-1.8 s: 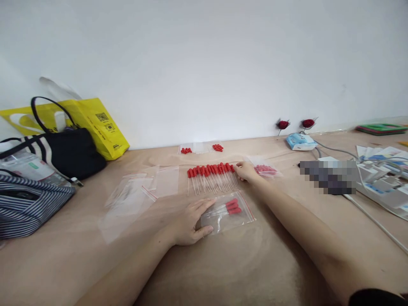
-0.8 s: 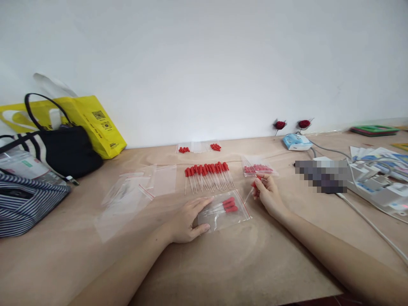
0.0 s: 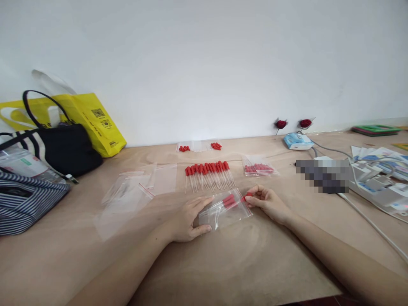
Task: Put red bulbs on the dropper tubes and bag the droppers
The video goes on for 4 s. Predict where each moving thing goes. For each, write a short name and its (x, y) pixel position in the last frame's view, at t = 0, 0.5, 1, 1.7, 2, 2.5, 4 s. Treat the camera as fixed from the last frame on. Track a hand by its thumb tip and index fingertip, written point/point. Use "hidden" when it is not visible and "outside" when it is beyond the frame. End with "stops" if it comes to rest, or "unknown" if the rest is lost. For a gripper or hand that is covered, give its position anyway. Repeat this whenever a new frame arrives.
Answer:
dropper with red bulb: (236, 204) (226, 214) (226, 214) (226, 214) (226, 214) (226, 214) hidden
dropper with red bulb: hidden hidden (229, 172) (245, 175) (259, 189) (253, 195) (228, 216)
right hand: (248, 199)/(250, 197) (244, 209)/(240, 210) (226, 168)/(230, 166) (246, 166)/(247, 158) (263, 181)/(265, 173) (257, 188)/(261, 183) (243, 214)/(243, 215)

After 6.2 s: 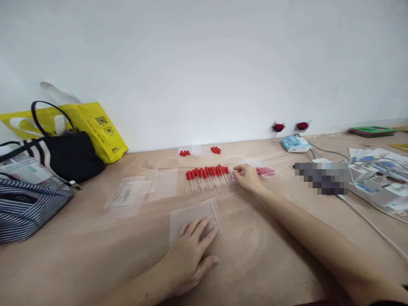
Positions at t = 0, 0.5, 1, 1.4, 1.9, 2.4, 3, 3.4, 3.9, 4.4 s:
clear zip bag: (194, 222) (201, 220) (218, 213) (219, 213) stops
dropper with red bulb: hidden (224, 174) (249, 190) (245, 193) (230, 207) (221, 214) stops
dropper with red bulb: hidden hidden hidden hidden hidden hidden (231, 176) (237, 176) (252, 189) (243, 193)
left hand: (215, 258)/(218, 229) (217, 237)/(211, 209) (230, 225)/(226, 202) (213, 230)/(214, 207) (215, 229)/(215, 205) (216, 229)/(215, 203) (211, 229)/(215, 212) (211, 229)/(215, 212) (210, 229)/(214, 212) (209, 228)/(212, 206)
right hand: (235, 171)/(233, 171) (220, 165)/(220, 167) (257, 172)/(258, 175) (253, 178)/(254, 182) (240, 205)/(239, 203) (234, 211)/(230, 208) (228, 170)/(225, 171) (232, 168)/(232, 165) (260, 178)/(261, 177) (251, 185)/(253, 184)

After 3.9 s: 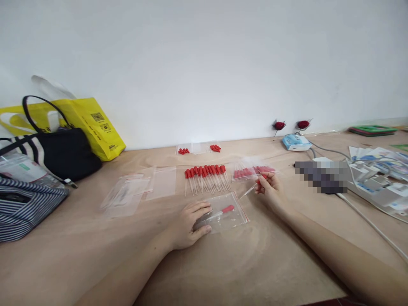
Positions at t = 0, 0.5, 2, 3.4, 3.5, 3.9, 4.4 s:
dropper with red bulb: (252, 188) (243, 192) (220, 211) (220, 210) (220, 210) (220, 210) hidden
dropper with red bulb: hidden hidden hidden (255, 188) (252, 189) (233, 198) (221, 207)
right hand: (260, 177)/(261, 175) (251, 184)/(253, 183) (238, 200)/(235, 206) (266, 171)/(266, 176) (264, 174)/(264, 179) (244, 188)/(246, 189) (232, 200)/(234, 199)

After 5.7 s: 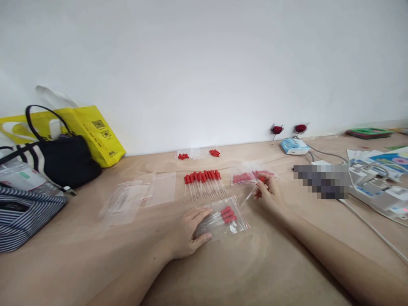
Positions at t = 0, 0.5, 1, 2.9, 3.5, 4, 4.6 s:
dropper with red bulb: (251, 193) (235, 200) (225, 208) hidden hidden hidden hidden
dropper with red bulb: hidden hidden hidden (227, 179) (254, 196) (254, 205) (235, 216)
right hand: (257, 179)/(258, 175) (245, 191)/(248, 190) (232, 203)/(233, 201) (224, 175)/(224, 169) (254, 190)/(259, 180) (258, 201)/(262, 198) (249, 211)/(247, 210)

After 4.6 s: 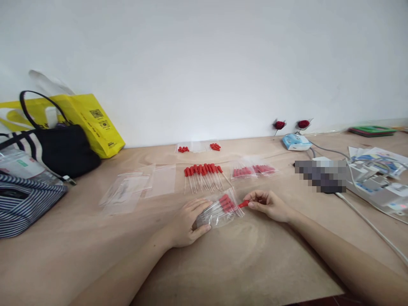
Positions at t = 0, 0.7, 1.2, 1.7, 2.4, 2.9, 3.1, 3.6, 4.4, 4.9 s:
clear zip bag: (219, 211) (219, 211) (218, 212) (218, 209) (219, 212) (222, 214) (229, 212) (251, 169) (254, 169) (254, 169)
clear zip bag: (164, 179) (164, 179) (164, 179) (164, 179) (164, 179) (164, 179) (164, 179) (163, 179) (175, 226) (203, 211)
dropper with red bulb: (234, 208) (227, 214) (225, 215) hidden hidden hidden hidden hidden hidden hidden
dropper with red bulb: (224, 176) (224, 176) (224, 176) (224, 176) (224, 176) (224, 176) (224, 176) (224, 176) (225, 176) (228, 167)
left hand: (209, 227)/(213, 203) (210, 227)/(214, 205) (210, 228)/(215, 205) (210, 228)/(214, 204) (209, 230)/(213, 206) (210, 233)/(216, 208) (205, 223)/(210, 202) (169, 192)/(167, 183) (164, 247)/(167, 252) (207, 224)/(214, 212)
right hand: (248, 204)/(246, 203) (239, 212)/(239, 213) (238, 211)/(244, 217) (241, 215)/(244, 218) (240, 214)/(245, 213) unknown

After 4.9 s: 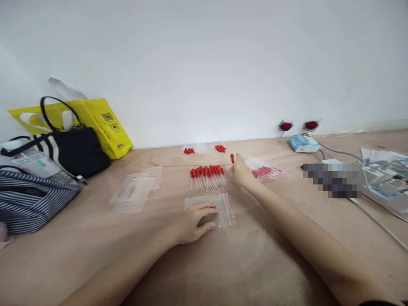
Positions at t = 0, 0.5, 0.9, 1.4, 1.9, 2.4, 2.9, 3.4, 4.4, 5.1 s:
clear zip bag: (209, 212) (212, 212) (213, 210) (212, 209) (212, 212) (217, 212) stops
dropper with red bulb: (233, 168) (246, 191) (241, 195) (227, 207) (220, 209) stops
dropper with red bulb: hidden hidden hidden hidden hidden hidden hidden (225, 175) (242, 193) (221, 209)
left hand: (214, 225)/(220, 213) (219, 225)/(224, 207) (218, 224)/(222, 202) (218, 224)/(221, 199) (219, 225)/(224, 201) (215, 219)/(220, 198) (207, 218)/(214, 207) (207, 219)/(214, 208) (204, 225)/(210, 200) (204, 225)/(210, 201)
right hand: (233, 168)/(236, 156) (248, 185)/(253, 176) (245, 189)/(247, 186) (237, 208)/(237, 204) (231, 207)/(234, 202) (232, 210)/(234, 204) (228, 178)/(228, 178) (218, 170)/(219, 169) (249, 187)/(254, 186) (234, 208)/(232, 209)

